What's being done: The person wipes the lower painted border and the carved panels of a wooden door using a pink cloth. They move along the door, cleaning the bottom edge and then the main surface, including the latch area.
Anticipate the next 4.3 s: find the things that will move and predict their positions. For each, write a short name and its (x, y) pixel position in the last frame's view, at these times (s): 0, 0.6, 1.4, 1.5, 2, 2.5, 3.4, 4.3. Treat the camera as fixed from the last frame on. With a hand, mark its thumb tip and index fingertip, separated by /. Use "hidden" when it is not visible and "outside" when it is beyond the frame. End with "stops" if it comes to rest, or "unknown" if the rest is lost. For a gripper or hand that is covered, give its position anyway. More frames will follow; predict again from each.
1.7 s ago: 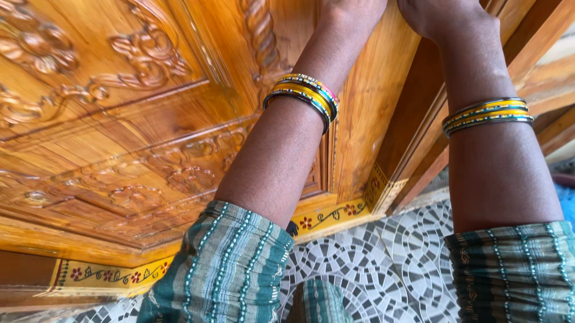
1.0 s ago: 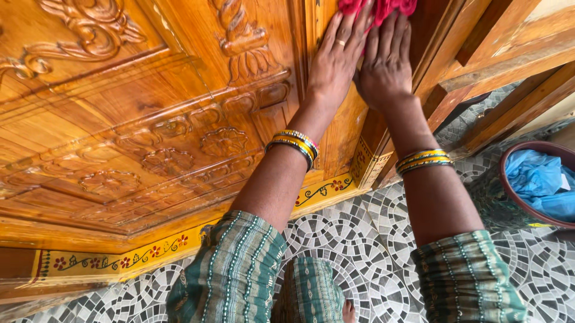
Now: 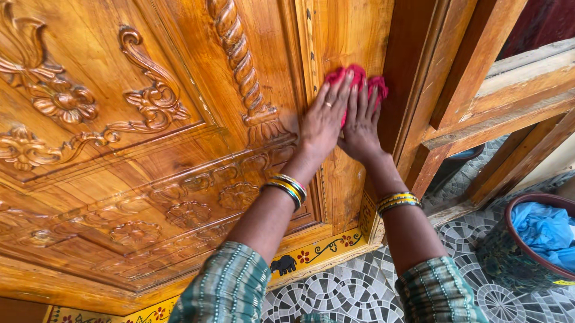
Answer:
pink cloth: (357, 86) (351, 142) (311, 37) (318, 64) (333, 155) (296, 65) (307, 137) (232, 71)
left hand: (335, 115)/(352, 80) (334, 167)/(343, 146) (294, 80)/(298, 46) (301, 105)/(305, 79) (313, 177)/(320, 163) (274, 108)/(271, 83) (275, 167)/(278, 141) (224, 123)/(218, 88)
right hand: (331, 133)/(356, 89) (331, 171)/(348, 143) (293, 80)/(304, 35) (300, 102)/(313, 66) (315, 175)/(324, 153) (270, 102)/(271, 68) (286, 166)/(283, 135) (234, 122)/(222, 77)

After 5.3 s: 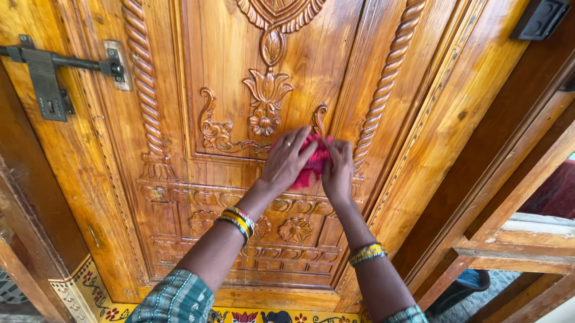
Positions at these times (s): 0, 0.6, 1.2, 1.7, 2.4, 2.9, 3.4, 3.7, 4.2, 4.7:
pink cloth: (314, 159) (292, 187) (293, 202) (284, 202) (304, 145) (312, 108) (303, 142) (294, 124) (263, 129) (265, 151)
left hand: (304, 159)/(312, 142) (290, 161)/(299, 146) (291, 214)/(285, 187) (275, 203)/(272, 194) (285, 177)/(268, 143) (294, 131)/(309, 95) (287, 160)/(294, 137) (281, 145)/(287, 120) (260, 148)/(275, 124) (261, 163)/(265, 139)
right hand: (327, 161)/(324, 138) (293, 183)/(303, 157) (298, 195)/(296, 185) (296, 199)/(297, 181) (303, 149)/(313, 126) (289, 138)/(297, 102) (292, 164)/(293, 139) (284, 145)/(282, 122) (261, 148)/(262, 117) (270, 171)/(261, 150)

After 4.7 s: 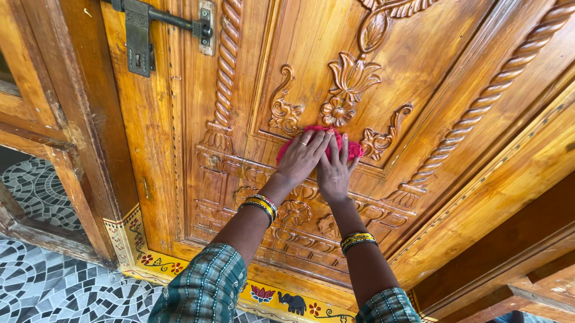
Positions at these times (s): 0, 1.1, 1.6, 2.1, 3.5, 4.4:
pink cloth: (323, 144) (299, 140) (291, 128) (271, 35) outside (253, 99)
left hand: (316, 154)/(327, 132) (279, 156)/(286, 136) (285, 139)/(284, 109) (254, 67)/(235, 22) outside (234, 103)/(237, 95)
right hand: (323, 164)/(320, 141) (291, 163)/(284, 139) (291, 136)/(281, 122) (271, 58)/(258, 27) outside (258, 125)/(249, 104)

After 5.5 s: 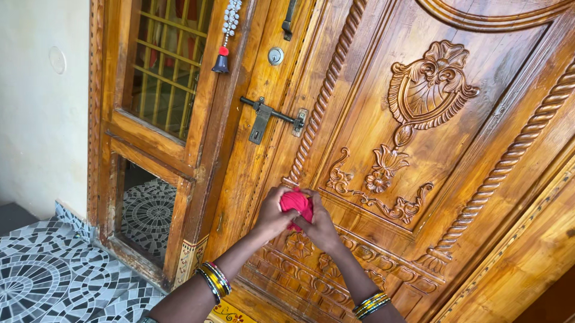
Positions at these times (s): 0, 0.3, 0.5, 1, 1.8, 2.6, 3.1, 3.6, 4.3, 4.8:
pink cloth: (296, 207) (302, 184) (318, 129) (309, 100) (301, 113) (262, 114) (264, 107) (243, 140) (233, 123) (271, 161)
left hand: (301, 214)/(296, 190) (305, 184)/(302, 175) (312, 134)/(313, 116) (305, 118)/(306, 101) (291, 120)/(293, 111) (248, 109)/(260, 90) (252, 113)/(260, 96) (242, 164)/(239, 147) (232, 147)/(233, 132) (265, 175)/(263, 154)
right hand: (297, 219)/(299, 196) (306, 193)/(302, 174) (323, 148)/(320, 125) (311, 135)/(309, 109) (302, 136)/(302, 114) (267, 131)/(263, 107) (274, 118)/(266, 104) (248, 160)/(244, 146) (236, 156)/(233, 140) (271, 172)/(265, 164)

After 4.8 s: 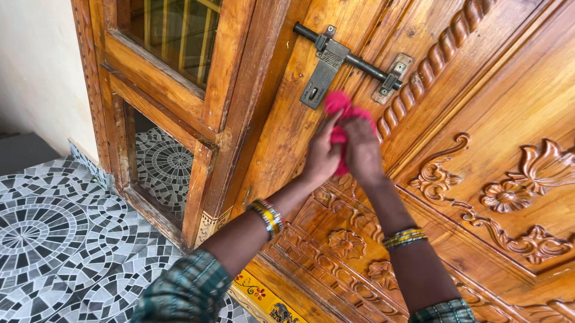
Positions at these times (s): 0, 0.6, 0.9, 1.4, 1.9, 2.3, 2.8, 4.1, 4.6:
pink cloth: (346, 124) (318, 135) (307, 154) (346, 168) (423, 116) (394, 113) (332, 157) (314, 160) (313, 154)
left hand: (332, 143)/(335, 112) (314, 145)/(291, 133) (298, 145)/(290, 149) (346, 168)/(341, 162) (392, 138)/(373, 123) (379, 141)/(398, 97) (318, 190)/(318, 160) (294, 176)/(310, 152) (290, 172)/(299, 148)
right hand: (342, 141)/(336, 128) (316, 158)/(300, 140) (299, 173)/(293, 153) (357, 179)/(362, 155) (431, 121)/(432, 93) (380, 120)/(391, 82) (322, 179)/(315, 152) (298, 182)/(298, 155) (306, 174)/(293, 159)

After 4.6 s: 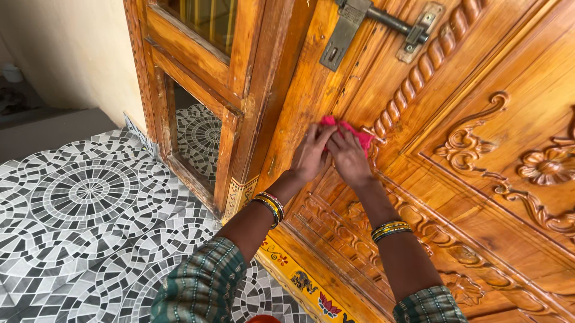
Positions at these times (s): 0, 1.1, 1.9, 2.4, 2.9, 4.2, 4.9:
pink cloth: (347, 134) (274, 204) (270, 246) (308, 196) (319, 202) (340, 192) (338, 189)
left hand: (322, 151)/(333, 127) (266, 215)/(261, 196) (261, 261)/(263, 242) (285, 223)/(287, 206) unknown
right hand: (338, 155)/(327, 138) (274, 226)/(266, 212) (263, 263)/(261, 252) (294, 230)/(290, 215) (294, 213)/(296, 199) (329, 214)/(330, 203) (325, 205)/(330, 187)

